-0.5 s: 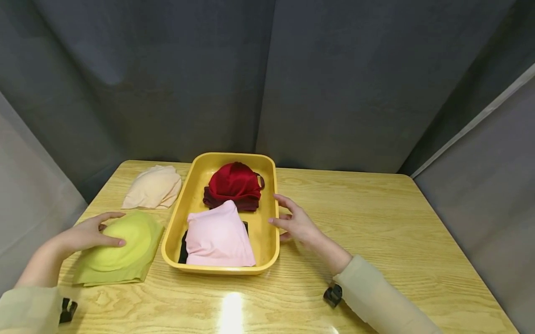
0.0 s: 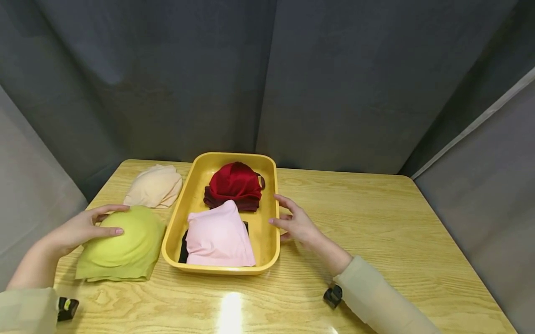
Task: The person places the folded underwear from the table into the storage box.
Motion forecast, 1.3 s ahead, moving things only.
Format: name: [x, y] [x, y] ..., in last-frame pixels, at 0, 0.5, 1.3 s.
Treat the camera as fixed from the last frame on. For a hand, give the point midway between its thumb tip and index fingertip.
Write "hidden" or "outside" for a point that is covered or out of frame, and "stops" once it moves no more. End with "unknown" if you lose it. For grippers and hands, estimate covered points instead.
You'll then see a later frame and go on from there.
folded lime-green bra: [123, 242] [122, 235] [122, 211]
left hand: [138, 217] [138, 211] [134, 187]

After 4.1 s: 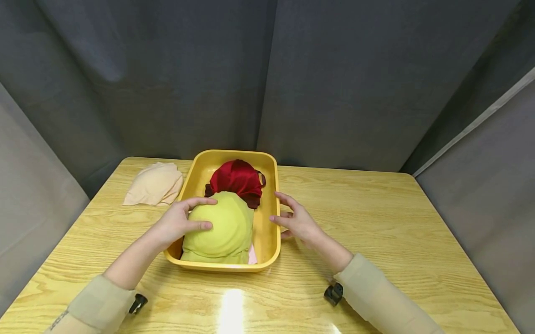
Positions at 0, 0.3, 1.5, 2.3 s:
left hand: [225, 212] [226, 213] [226, 213] [219, 197]

